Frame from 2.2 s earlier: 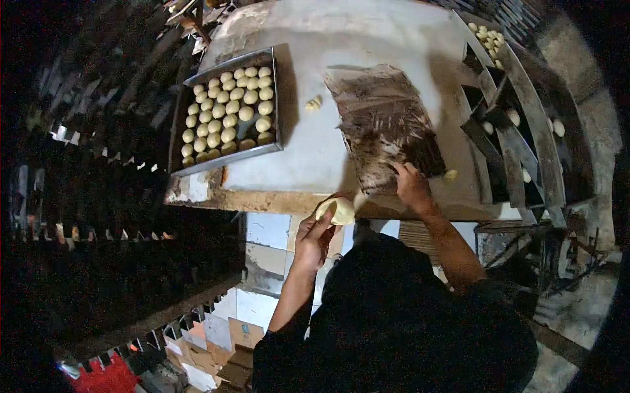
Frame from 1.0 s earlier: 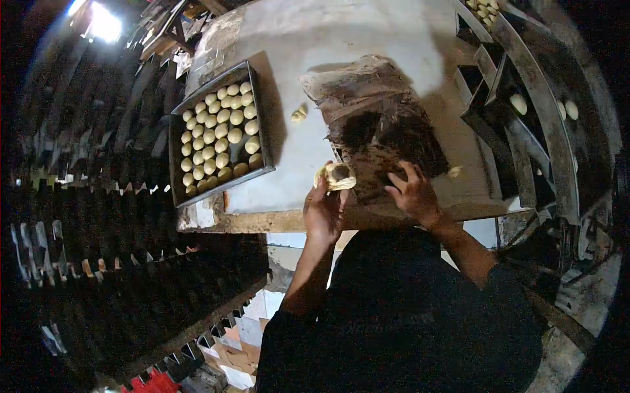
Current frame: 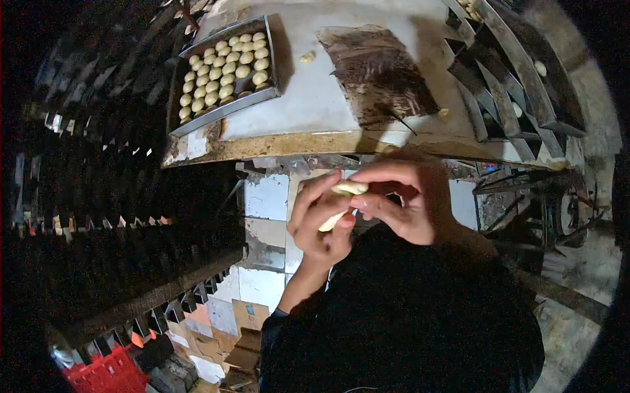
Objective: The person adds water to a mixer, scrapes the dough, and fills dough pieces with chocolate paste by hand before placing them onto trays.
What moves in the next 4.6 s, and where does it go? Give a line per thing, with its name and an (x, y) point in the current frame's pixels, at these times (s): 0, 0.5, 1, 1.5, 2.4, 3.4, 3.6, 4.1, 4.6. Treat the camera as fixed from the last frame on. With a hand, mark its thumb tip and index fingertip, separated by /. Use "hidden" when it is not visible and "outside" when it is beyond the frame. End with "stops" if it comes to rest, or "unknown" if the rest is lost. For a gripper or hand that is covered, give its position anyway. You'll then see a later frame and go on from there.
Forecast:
pale dough piece: (341, 201) (524, 140) (575, 139) (583, 138) (556, 101) stops
pale dough piece: (260, 78) (260, 78) (260, 78) (260, 78) (260, 78) (421, 135) (370, 138) (358, 188) (317, 143)
chocolate-coated utensil: (399, 119) (399, 119) (399, 119) (399, 119) (399, 119) (399, 119) (399, 119) (399, 119) (375, 73)
left hand: (355, 216)/(346, 192) (523, 147)/(522, 147) (587, 156)/(584, 131) (567, 166)/(567, 144) (258, 81)/(248, 82) (488, 101)/(470, 76) (445, 112)/(434, 106) (344, 165)/(358, 163) (324, 95)/(325, 89)
right hand: (354, 214)/(354, 180) (531, 156)/(533, 133) (572, 153)/(573, 140) (589, 140)/(584, 130) (559, 90)/(554, 84) (486, 94)/(478, 84) (424, 105)/(417, 97) (396, 127)/(397, 119) (382, 86)/(378, 75)

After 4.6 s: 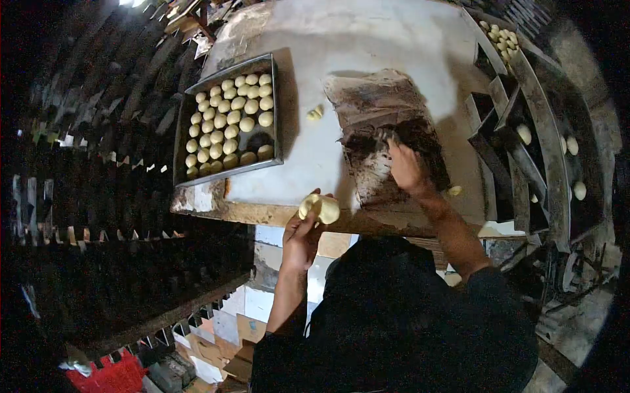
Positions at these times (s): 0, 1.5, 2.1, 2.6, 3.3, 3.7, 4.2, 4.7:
pale dough piece: (320, 208) (334, 195) (281, 319) (363, 322) (564, 218) (577, 112) (545, 97) (545, 97)
chocolate-coated utensil: (387, 140) (403, 196) stops
large black baking tray: (563, 147) (563, 147) (563, 147) (563, 147) (563, 147) (563, 147) (552, 154) (560, 151)
left hand: (314, 210)/(319, 193) (339, 209)/(328, 186) (282, 352)/(266, 337) (341, 355)/(374, 337) (580, 213)/(571, 213) (571, 207)/(573, 169) (409, 189)/(396, 175) (372, 206)/(364, 200)
right hand: (391, 161)/(388, 145) (343, 218)/(345, 202) (275, 356)/(269, 337) (375, 348)/(384, 338) (580, 235)/(588, 222) (586, 112)/(579, 102) (557, 87)/(556, 80) (544, 75)/(542, 68)

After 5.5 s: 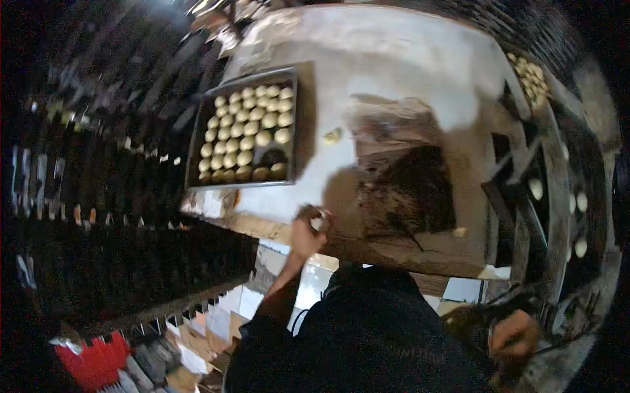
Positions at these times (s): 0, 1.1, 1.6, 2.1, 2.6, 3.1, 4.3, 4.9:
pale dough piece: (261, 174) (453, 266) (325, 317) (323, 293) (318, 222) (356, 196) (267, 369) outside
chocolate-coated utensil: (406, 231) (406, 231) (406, 231) (410, 234) (404, 170) (388, 195) (403, 232) (403, 232)
left hand: (323, 218)/(322, 212) (452, 273)/(451, 248) (327, 316)/(337, 309) (310, 290)/(321, 285) (311, 224)/(320, 209) (348, 194)/(356, 186) (269, 385)/(268, 362) outside/(409, 392)
right hand: (490, 350)/(484, 342) (462, 290)/(474, 261) (342, 301)/(341, 293) (419, 244)/(419, 239) (405, 179)/(407, 169) (392, 197)/(389, 191) (277, 378)/(278, 371) outside

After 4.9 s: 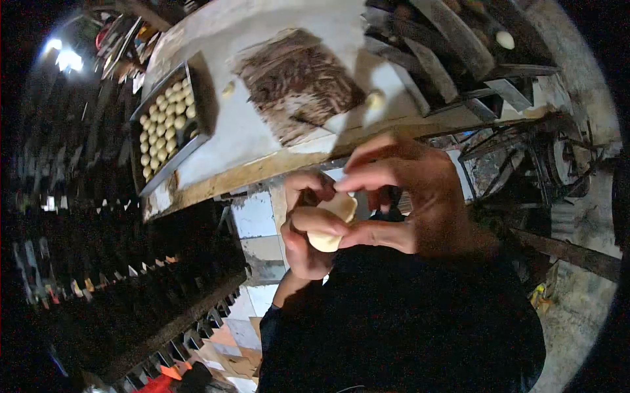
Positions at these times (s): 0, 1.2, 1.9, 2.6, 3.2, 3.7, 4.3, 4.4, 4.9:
pale dough piece: (331, 223) outside outside outside hidden hidden hidden hidden hidden
large black baking tray: (482, 25) (482, 25) (464, 6) (466, 12) (466, 12) hidden hidden hidden hidden
left hand: (292, 251)/(345, 224) (475, 20)/outside (474, 31)/(474, 11) (428, 76)/(421, 70) (353, 306)/(348, 306) (387, 367)/(387, 365) outside/(389, 391) outside outside
right hand: (354, 228)/(353, 201) outside (537, 33)/(538, 34) (564, 144)/(563, 141) (417, 188)/(417, 191) (342, 298)/(348, 293) outside outside outside

